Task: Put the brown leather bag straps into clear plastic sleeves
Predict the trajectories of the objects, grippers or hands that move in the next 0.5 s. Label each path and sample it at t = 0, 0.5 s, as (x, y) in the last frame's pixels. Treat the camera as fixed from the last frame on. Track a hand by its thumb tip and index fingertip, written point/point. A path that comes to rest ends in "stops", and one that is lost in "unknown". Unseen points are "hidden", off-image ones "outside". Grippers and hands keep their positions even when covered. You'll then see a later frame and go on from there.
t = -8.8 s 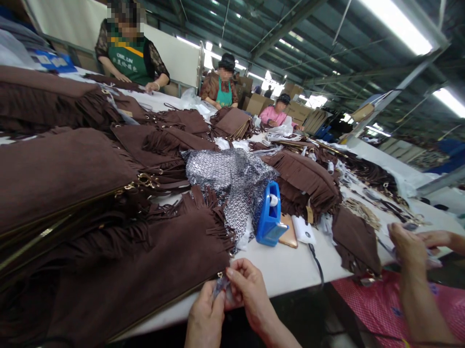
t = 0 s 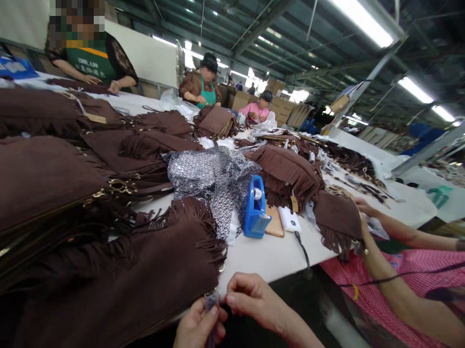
right hand: (229, 296)/(230, 305) (215, 298)/(220, 304)

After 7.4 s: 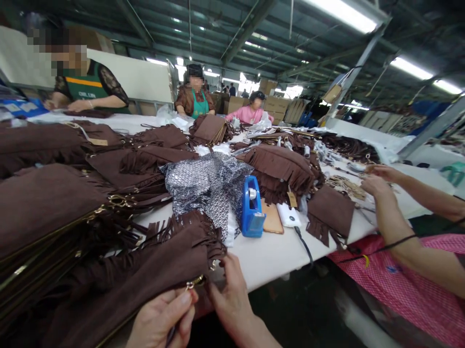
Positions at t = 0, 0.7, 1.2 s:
brown fringed suede bag: (134, 278) (122, 226) (102, 257)
brown leather strap with gold clasp: (217, 276) (170, 240) (192, 253)
small clear plastic sleeve: (173, 331) (93, 255) (144, 232)
left hand: (192, 284)/(187, 323) (119, 213)/(128, 232) (152, 211)/(156, 222)
right hand: (214, 282)/(214, 257) (173, 236)/(180, 210) (190, 258)/(188, 259)

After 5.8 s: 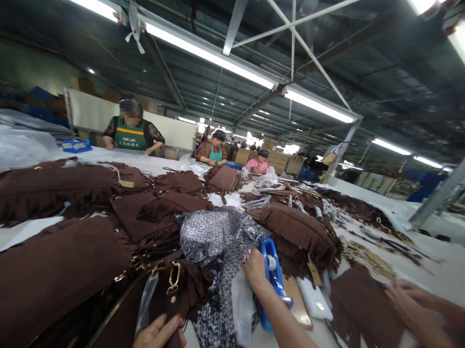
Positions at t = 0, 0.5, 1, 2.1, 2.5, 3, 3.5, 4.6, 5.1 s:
brown leather strap with gold clasp: hidden hidden (187, 337) (187, 345) outside (190, 337) (191, 333) (195, 329) (187, 317)
clear plastic sleeve: hidden (268, 289) outside outside outside outside outside outside outside

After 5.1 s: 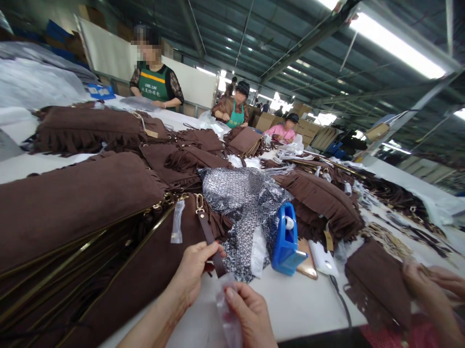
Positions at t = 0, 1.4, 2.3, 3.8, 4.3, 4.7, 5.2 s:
brown fringed suede bag: (151, 266) (151, 268) (146, 264) (147, 275) (161, 272) (162, 274) (169, 274)
brown leather strap with gold clasp: (213, 246) (217, 256) (225, 269) (228, 274) (233, 277) (231, 282) (229, 287)
clear plastic sleeve: (228, 309) (221, 295) (224, 263) (227, 269) (232, 271) (230, 275) (228, 278)
left hand: (222, 244)/(224, 252) (213, 218)/(213, 223) (202, 217)/(215, 199) (209, 258)/(216, 249) (228, 236)/(231, 240) (229, 239)/(231, 245) (230, 242)/(229, 244)
right hand: (229, 290)/(222, 295) (221, 284)/(217, 289) (213, 232)/(214, 235) (218, 229)/(219, 233) (220, 230)/(224, 237) (223, 227)/(215, 227) (271, 227)/(264, 225)

